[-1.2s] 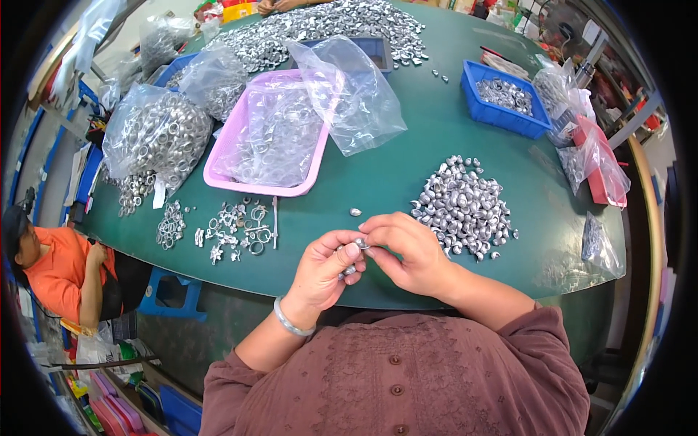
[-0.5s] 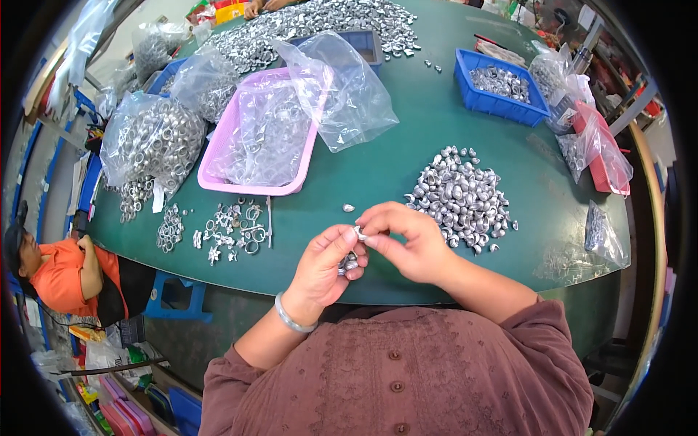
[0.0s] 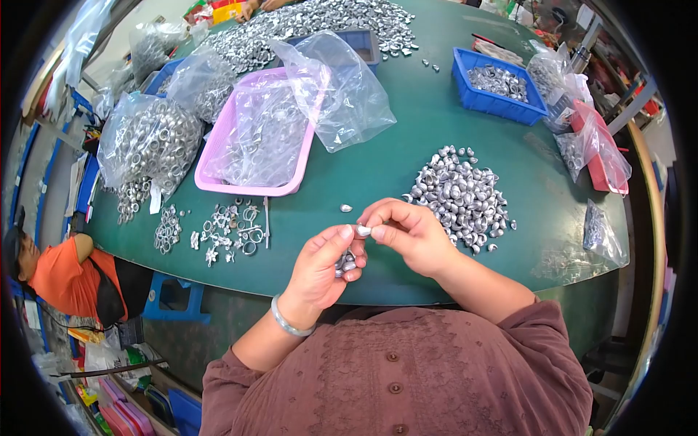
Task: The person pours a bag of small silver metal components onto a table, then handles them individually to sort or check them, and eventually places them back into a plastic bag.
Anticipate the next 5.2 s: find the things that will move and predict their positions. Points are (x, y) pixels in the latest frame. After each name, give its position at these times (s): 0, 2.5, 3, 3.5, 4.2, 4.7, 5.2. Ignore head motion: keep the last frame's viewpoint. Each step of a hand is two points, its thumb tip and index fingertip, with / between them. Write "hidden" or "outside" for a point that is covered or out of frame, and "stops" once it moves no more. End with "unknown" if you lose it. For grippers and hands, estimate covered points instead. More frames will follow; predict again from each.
handful of silver metal pieces: (346, 263) hidden hidden hidden (321, 272) (346, 245) (370, 185)
right hand: (374, 231)/(371, 229) (438, 194)/(432, 190) (434, 196)/(429, 191) (409, 162)/(403, 147) (362, 113)/(358, 88) (358, 113)/(351, 88) (358, 115)/(350, 89)

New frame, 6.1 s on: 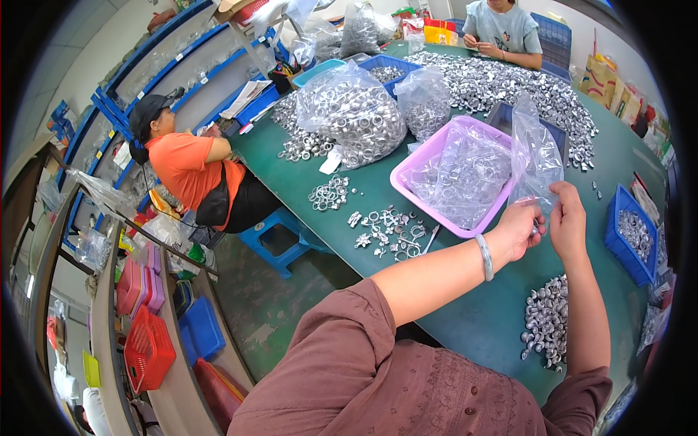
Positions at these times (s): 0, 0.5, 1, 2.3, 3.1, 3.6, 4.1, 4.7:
clear plastic bag: (537, 160) (542, 155) (559, 181) (562, 166) (557, 144) (559, 143) (563, 153) (550, 177)
left hand: (540, 210)/(539, 199) (554, 175)/(554, 174) (557, 212)/(555, 211) (545, 195)/(548, 201) (557, 176)/(557, 184) (559, 177)/(559, 185) (556, 192)/(558, 200) (536, 188)/(540, 185)
right hand: (562, 204)/(555, 186) (582, 199)/(578, 181) (598, 202)/(595, 190) (597, 177)/(595, 161) (562, 209)/(571, 176) (563, 210)/(575, 175) (572, 213)/(567, 171) (568, 227)/(571, 231)

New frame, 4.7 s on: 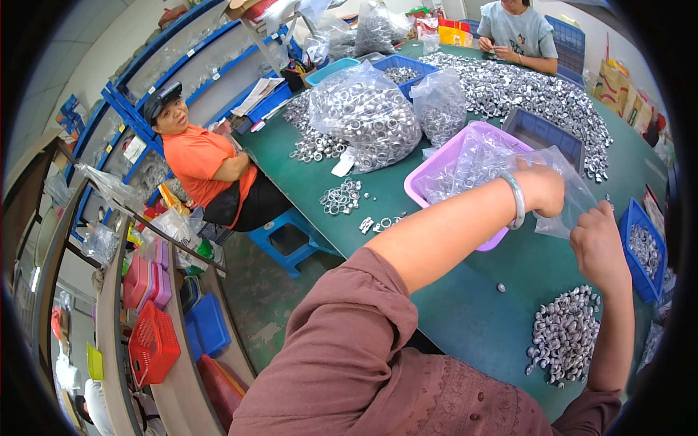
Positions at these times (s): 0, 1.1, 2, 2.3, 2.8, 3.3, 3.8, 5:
clear plastic bag: (566, 191) (569, 188) (559, 194) (559, 191) (565, 192) (563, 205) (554, 210) (560, 222)
left hand: (552, 202)/(555, 198) (567, 196)/(571, 149) (555, 205)/(565, 170) (543, 214)/(537, 213) (546, 222)/(547, 217) (546, 222)/(537, 217) (538, 222)/(531, 215) (536, 226)/(552, 221)
right hand: (582, 244)/(584, 248) (583, 245)/(591, 232) (571, 227)/(562, 222) (567, 214)/(561, 206) (559, 223)/(560, 214) (569, 244)/(565, 244) (569, 240)/(561, 240) (581, 243)/(580, 224)

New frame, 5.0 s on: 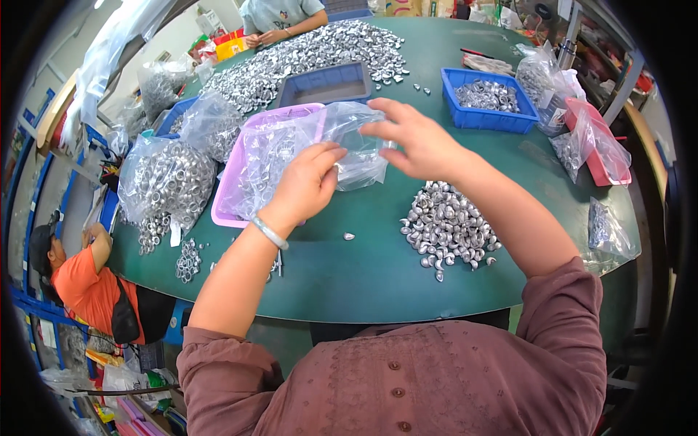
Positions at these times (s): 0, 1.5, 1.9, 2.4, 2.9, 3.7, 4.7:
left hand: (333, 166)/(345, 151) (328, 183)/(336, 179) (335, 186)/(350, 168) (306, 207)/(310, 184) (330, 259)/(332, 240) (327, 265)/(329, 255) (330, 280)/(320, 263)
right hand: (389, 145)/(372, 131) (374, 169)/(356, 146) (368, 148)/(343, 146) (429, 177)/(410, 162) (418, 241)/(408, 213) (399, 209)/(389, 191) (409, 215)/(402, 219)

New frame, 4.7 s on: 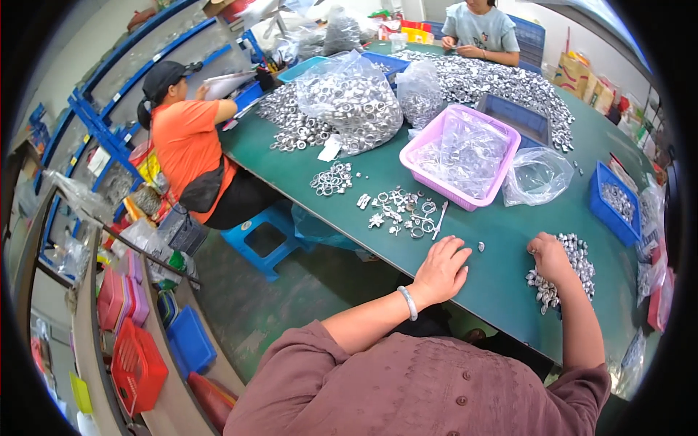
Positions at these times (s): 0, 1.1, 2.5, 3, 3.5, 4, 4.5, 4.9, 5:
small silver metal shell: hidden hidden (524, 254) (523, 258) (518, 254) (513, 250) (506, 260) (509, 251) (509, 252)
right hand: (538, 253)/(533, 252) (526, 254)/(521, 253) (532, 254)/(524, 248) (529, 261)/(521, 250) (528, 267)/(526, 256) (538, 266)/(538, 259) (535, 257)/(535, 253) stops

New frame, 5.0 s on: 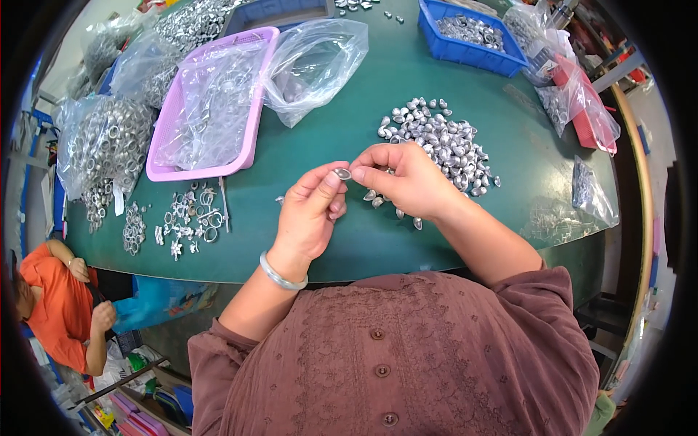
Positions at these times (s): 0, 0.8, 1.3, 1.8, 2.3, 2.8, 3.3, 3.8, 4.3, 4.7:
small silver metal shell: (323, 189) (329, 198) (331, 211) (330, 216) (337, 220) (343, 224) (343, 226) (328, 214) (287, 216) (285, 230)
small silver metal shell: (342, 173) (334, 190) hidden hidden hidden hidden hidden hidden hidden (279, 228)
small silver metal shell: hidden hidden hidden (346, 192) (357, 195) (357, 194) (354, 194) (351, 197) (332, 189) (318, 198)
left hand: (334, 176)/(344, 166) (319, 181)/(341, 174) (335, 190)/(345, 187) (334, 192)/(345, 191) (345, 194)/(355, 190) (343, 192)/(355, 198) (341, 191)/(351, 207) (337, 183)/(342, 195) (289, 182)/(299, 196) (273, 203)/(289, 203)
right hand: (356, 174)/(357, 177) (388, 182)/(378, 173) (377, 191)/(373, 188) (359, 197)/(355, 191) (368, 203)/(369, 184) (365, 202)/(361, 194) (367, 198)/(359, 195) (365, 203)/(359, 198) (341, 194)/(344, 191) (363, 157)/(368, 148)

